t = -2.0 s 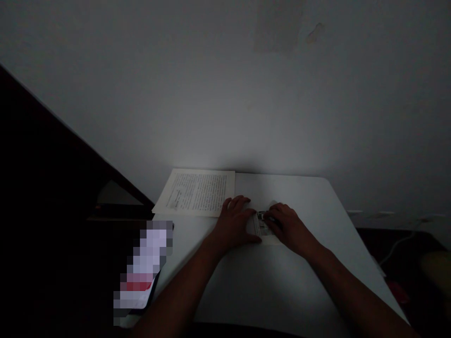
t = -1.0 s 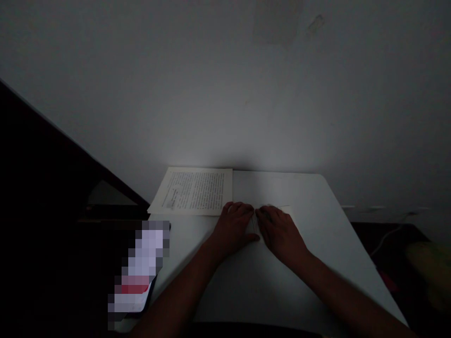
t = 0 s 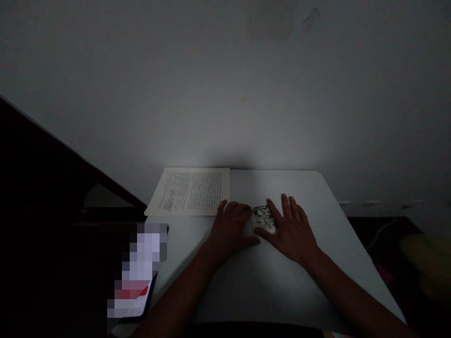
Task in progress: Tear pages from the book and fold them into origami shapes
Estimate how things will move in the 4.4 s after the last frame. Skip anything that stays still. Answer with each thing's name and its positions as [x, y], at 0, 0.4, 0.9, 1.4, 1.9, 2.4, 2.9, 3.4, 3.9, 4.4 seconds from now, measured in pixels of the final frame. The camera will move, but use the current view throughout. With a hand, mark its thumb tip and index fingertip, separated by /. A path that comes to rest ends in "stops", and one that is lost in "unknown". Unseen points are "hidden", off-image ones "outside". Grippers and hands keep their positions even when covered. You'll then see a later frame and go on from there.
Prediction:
folded book page with a black-and-white picture: [262, 221] [269, 217] [272, 214] [268, 209] [260, 206] [263, 206] [265, 197] stops
left hand: [258, 242]/[255, 213] [261, 240]/[257, 215] [250, 204]/[249, 204] [246, 204]/[241, 186] [242, 203]/[247, 202] [247, 213]/[249, 212] [249, 217]/[249, 212] [246, 208]/[246, 210] [267, 230]/[268, 212] [272, 237]/[268, 212]
right hand: [261, 228]/[270, 200] [279, 204]/[275, 196] [285, 207]/[281, 196] [280, 204]/[288, 181] [268, 235]/[259, 225] [269, 228]/[265, 224] [273, 218]/[270, 220] [273, 208]/[279, 217] stops

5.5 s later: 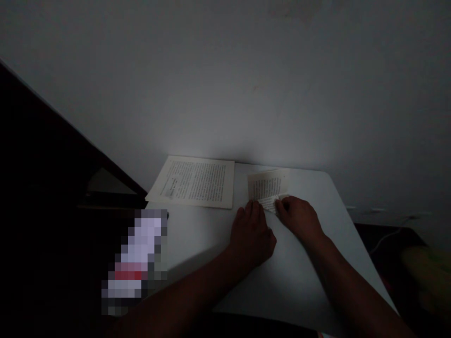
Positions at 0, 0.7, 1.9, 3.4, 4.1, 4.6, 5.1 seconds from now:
folded book page with a black-and-white picture: [268, 192] [268, 192] [266, 191] [280, 190] [272, 213] [270, 209] [269, 202]
left hand: [270, 231]/[264, 208] [272, 234]/[272, 209] [272, 233]/[266, 211] [257, 210]/[255, 202] [254, 211]/[256, 209] [246, 214]/[251, 211] [249, 210]/[246, 209]
right hand: [278, 202]/[281, 212] [269, 205]/[283, 214] [278, 207]/[279, 203] [301, 199]/[305, 190] [294, 214]/[293, 216] [288, 219]/[285, 218] [283, 211]/[288, 213]

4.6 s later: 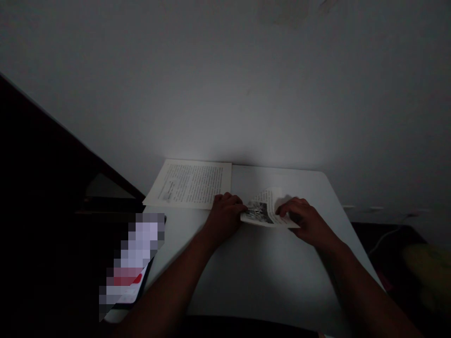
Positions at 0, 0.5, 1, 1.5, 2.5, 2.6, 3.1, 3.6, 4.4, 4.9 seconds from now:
folded book page with a black-and-white picture: [267, 209] [266, 203] [265, 200] [264, 201] [265, 201] [265, 201] [266, 198] [266, 199] [268, 186] [290, 190]
left hand: [243, 215]/[248, 212] [246, 211]/[244, 211] [249, 209]/[243, 210] [250, 209]/[242, 210] [251, 209]/[246, 209] [251, 209]/[246, 210] [257, 211]/[250, 214] [255, 211]/[248, 215] [253, 204]/[250, 206] [266, 213]/[259, 203]
right hand: [285, 220]/[283, 218] [280, 211]/[285, 214] [280, 209]/[291, 215] [280, 209]/[287, 208] [279, 207]/[282, 205] [273, 208]/[282, 206] [264, 211]/[282, 201] [280, 209]/[292, 200] [290, 198]/[299, 186] [274, 214]/[277, 218]

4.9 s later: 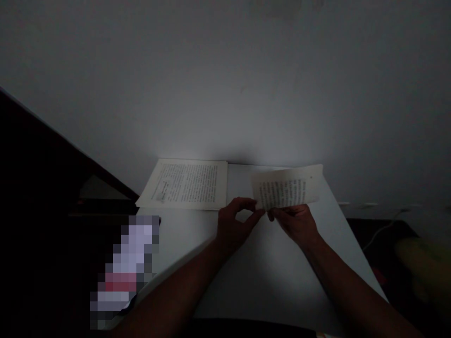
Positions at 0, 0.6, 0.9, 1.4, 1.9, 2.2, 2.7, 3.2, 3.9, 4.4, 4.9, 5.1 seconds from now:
folded book page with a black-and-white picture: [285, 189] [291, 218] [279, 197] [277, 195] [275, 203] [267, 212] [265, 208] [259, 206] [257, 202] stops
left hand: [262, 213]/[254, 203] [267, 222]/[265, 218] [263, 216]/[262, 209] [265, 216]/[263, 205] [254, 213]/[252, 204] [261, 221]/[258, 216] [258, 211]/[253, 211] [246, 199]/[240, 196] [253, 203]/[251, 200] [260, 214]/[255, 205] [262, 213]/[256, 208] [259, 210]/[252, 210]
right hand: [270, 213]/[273, 217] [269, 221]/[268, 215] [267, 218]/[267, 214] [263, 220]/[264, 216] [270, 220]/[269, 214] [267, 223]/[268, 222] [266, 218]/[266, 219] [264, 220]/[263, 220] [266, 215]/[264, 214] [266, 214]/[264, 213] [262, 216]/[266, 221] [264, 214]/[268, 221]

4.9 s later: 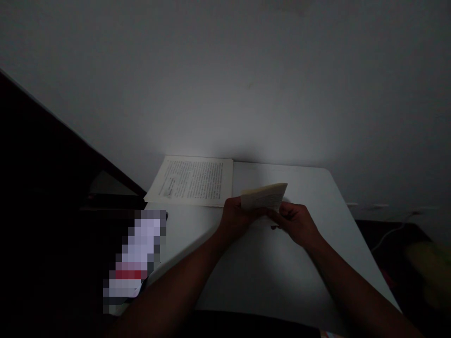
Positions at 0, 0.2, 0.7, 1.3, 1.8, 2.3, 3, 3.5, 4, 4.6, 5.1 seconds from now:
folded book page with a black-and-white picture: [264, 199] [263, 200] [258, 194] [265, 188] [267, 199] [269, 203] [265, 210] [255, 194] [265, 187] [267, 202] [265, 200]
left hand: [268, 211]/[262, 205] [265, 207]/[258, 208] [252, 193]/[246, 197] [257, 196]/[251, 187] [264, 205]/[263, 202] [267, 210]/[266, 203] [265, 210]/[264, 203] [258, 198]/[254, 193] [257, 201]/[246, 182] [267, 208]/[266, 205] [257, 199]/[255, 199]
right hand: [268, 213]/[271, 218] [269, 212]/[273, 219] [271, 210]/[277, 220] [276, 210]/[281, 217] [275, 209]/[273, 210] [276, 207]/[275, 209] [276, 208]/[271, 204] [273, 211]/[273, 208] [290, 202]/[290, 197] [275, 210]/[273, 207] [279, 210]/[278, 209]

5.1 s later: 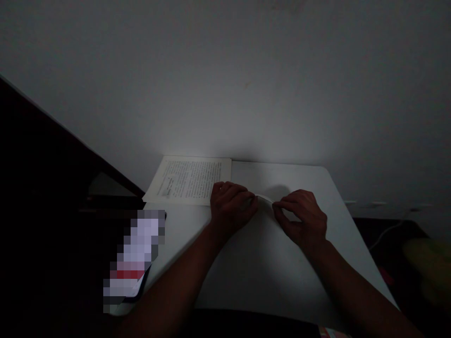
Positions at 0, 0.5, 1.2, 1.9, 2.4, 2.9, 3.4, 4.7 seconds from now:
folded book page with a black-and-white picture: [263, 199] [259, 189] [264, 195] [259, 227] [265, 227] [276, 184] [273, 178] [258, 198]
left hand: [255, 198]/[253, 198] [234, 187]/[234, 187] [246, 194]/[250, 191] [251, 207]/[257, 207] [250, 205]/[256, 204] [247, 193]/[253, 185] [267, 206]/[263, 210] [245, 203]/[245, 202]
right hand: [277, 208]/[276, 207] [286, 204]/[285, 203] [289, 203]/[291, 191] [279, 217]/[273, 207] [282, 209]/[280, 205] [294, 192]/[295, 192] [282, 197]/[286, 196] [265, 222]/[259, 217]

